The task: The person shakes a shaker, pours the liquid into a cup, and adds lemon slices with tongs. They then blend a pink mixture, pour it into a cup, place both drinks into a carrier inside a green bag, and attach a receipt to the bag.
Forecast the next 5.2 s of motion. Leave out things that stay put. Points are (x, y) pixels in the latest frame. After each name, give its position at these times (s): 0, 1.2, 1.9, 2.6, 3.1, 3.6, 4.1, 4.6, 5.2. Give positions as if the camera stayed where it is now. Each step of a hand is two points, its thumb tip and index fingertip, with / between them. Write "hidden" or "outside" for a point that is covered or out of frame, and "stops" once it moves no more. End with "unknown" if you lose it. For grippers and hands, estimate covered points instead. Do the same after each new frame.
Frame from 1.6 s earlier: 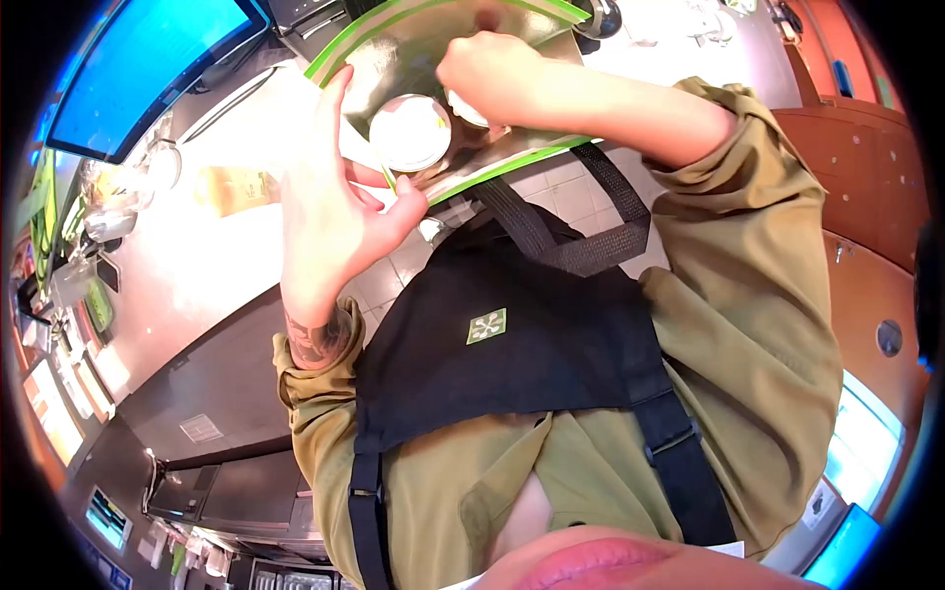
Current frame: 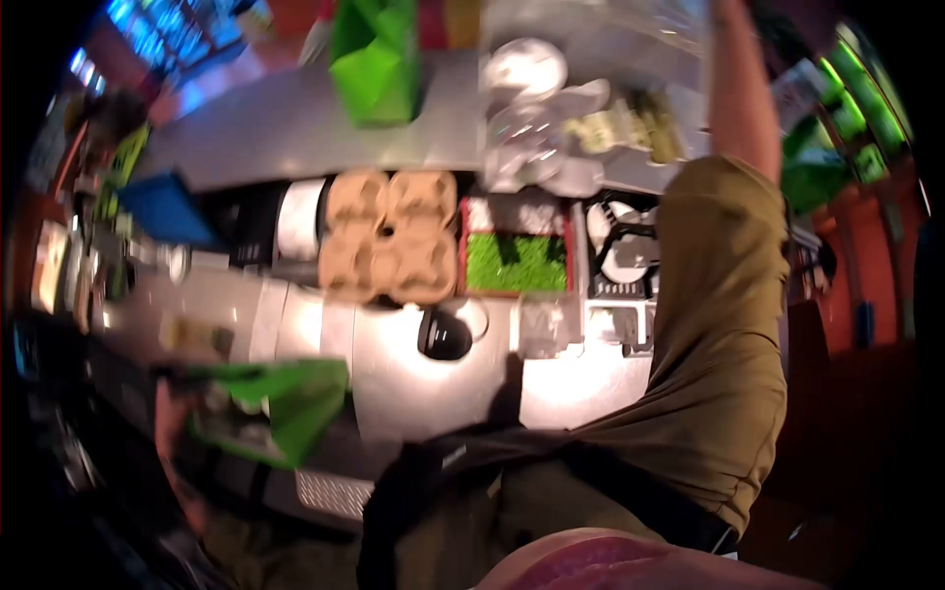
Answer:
green insulated bag with black handles: (269, 406) (223, 392) (257, 388) (243, 393) (242, 403) (243, 409) (234, 412) (236, 409) (238, 421)
left hand: (191, 401)/(184, 379) (187, 380)/(188, 358) (201, 359)/(191, 332) (229, 437)/(178, 376) (213, 400)/(208, 385) (215, 405)/(220, 392) (202, 411)/(211, 399) (197, 400)/(213, 396) (210, 441)/(201, 431)
right hand: outside (252, 372)/(248, 364) (164, 348)/(165, 342) (410, 371)/(441, 327) (289, 397)/(268, 386) (276, 409)/(259, 389) (279, 410)/(260, 402) (284, 418)/(257, 408) (255, 452)/(264, 451)

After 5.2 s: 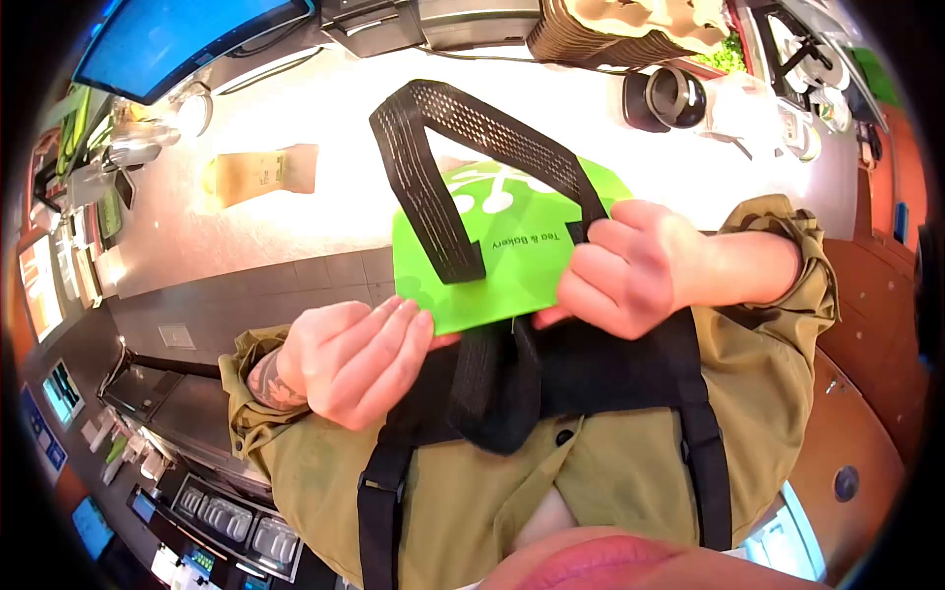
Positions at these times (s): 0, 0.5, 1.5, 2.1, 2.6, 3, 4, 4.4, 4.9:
green insulated bag with black handles: (502, 243) (478, 210) (649, 190) stops
long paper receipt: (461, 147) (502, 116) (658, 147) (772, 127) (768, 105) (793, 138) (793, 141) (817, 146) (783, 214)
white and yellow sticker: hidden hidden hidden hidden (823, 67) (837, 110) (849, 121) (886, 200) (855, 173)
left hand: (423, 323)/(416, 309) (332, 263)/(338, 232) (628, 85)/(612, 75) (817, 140)/(814, 103) (815, 96)/(808, 70) (837, 110)/(831, 109) (843, 102)/(837, 100) (866, 119)/(859, 100) (874, 178)/(856, 135)
right hand: (555, 296)/(614, 280) (510, 93)/(533, 68) (785, 155)/(788, 124) (805, 147)/(805, 123) (825, 83)/(817, 80) (835, 126)/(826, 115) (843, 134)/(846, 131) (881, 220)/(887, 195) (850, 199)/(862, 155)

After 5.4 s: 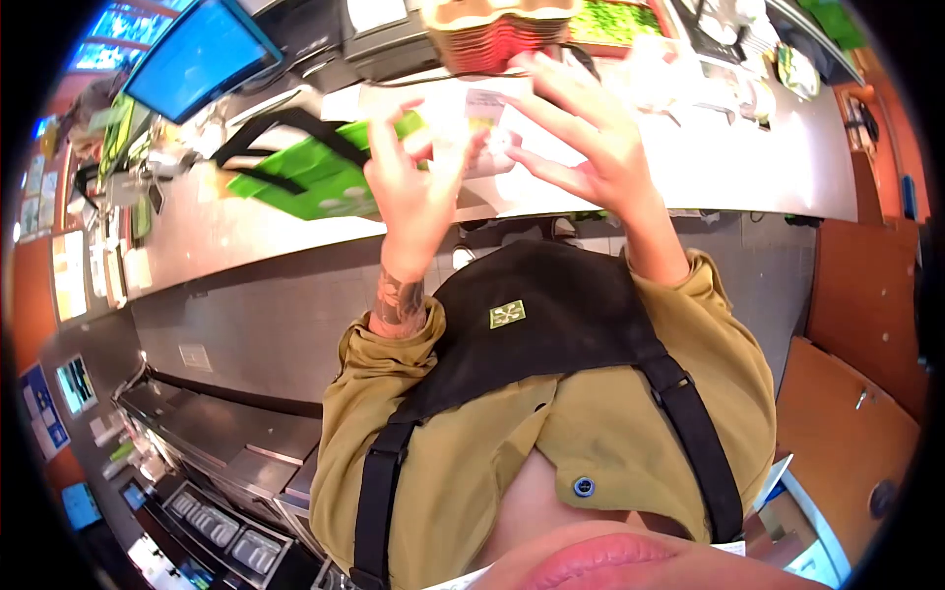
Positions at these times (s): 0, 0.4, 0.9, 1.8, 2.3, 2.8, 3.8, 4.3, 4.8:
green insulated bag with black handles: (317, 173) (317, 173) (340, 182) (254, 149) hidden hidden hidden hidden hidden
long paper receipt: (480, 136) (345, 250) (346, 219) (238, 168) hidden hidden hidden hidden hidden
white and yellow sticker: (480, 125) (328, 188) (325, 169) (217, 72) hidden hidden hidden hidden hidden
clear cup of yellow drink: (228, 177) (228, 177) (228, 177) (228, 177) (228, 177) (228, 177) (238, 187) (337, 122) (558, 115)
round black barcode scanner: (560, 75) (560, 75) (560, 75) (560, 75) (560, 75) (560, 75) (560, 75) (543, 82) (618, 59)
paper receipt: (376, 12) (376, 12) (376, 12) (376, 12) (376, 12) (380, 9) hidden hidden (408, 120)
left hand: (476, 133)/(422, 103) (323, 226)/(300, 214) (330, 153)/(314, 134) (162, 113)/(136, 100) unknown
right hand: (520, 144)/(506, 92) (349, 209)/(348, 198) (339, 193)/(346, 180) (223, 59)/(261, 53) unknown

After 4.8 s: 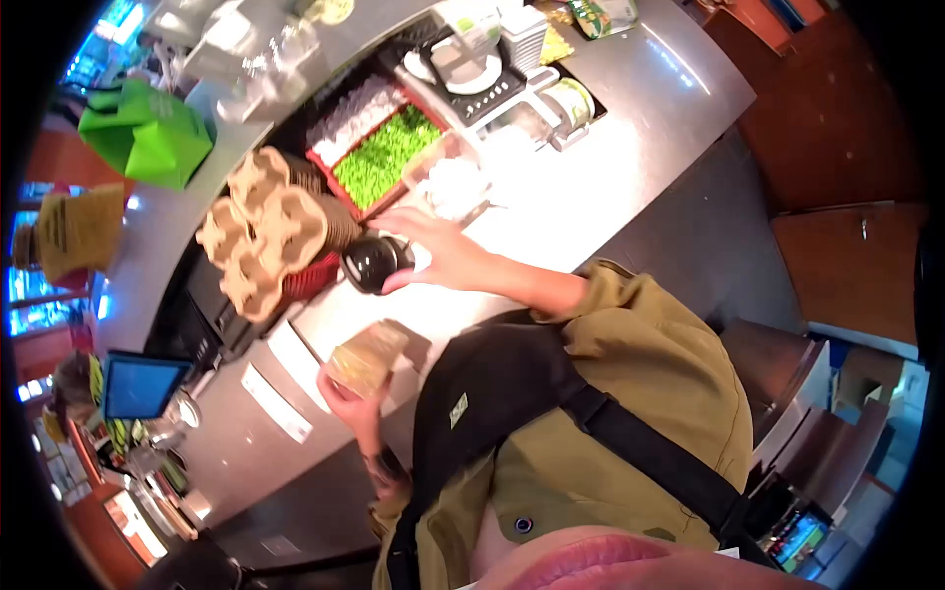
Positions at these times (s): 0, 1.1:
clear cup of yellow drink: (366, 358) (364, 326)
left hand: (387, 376)/(328, 359) (382, 348)/(337, 326)
right hand: (392, 290)/(377, 228) (372, 347)/(310, 317)

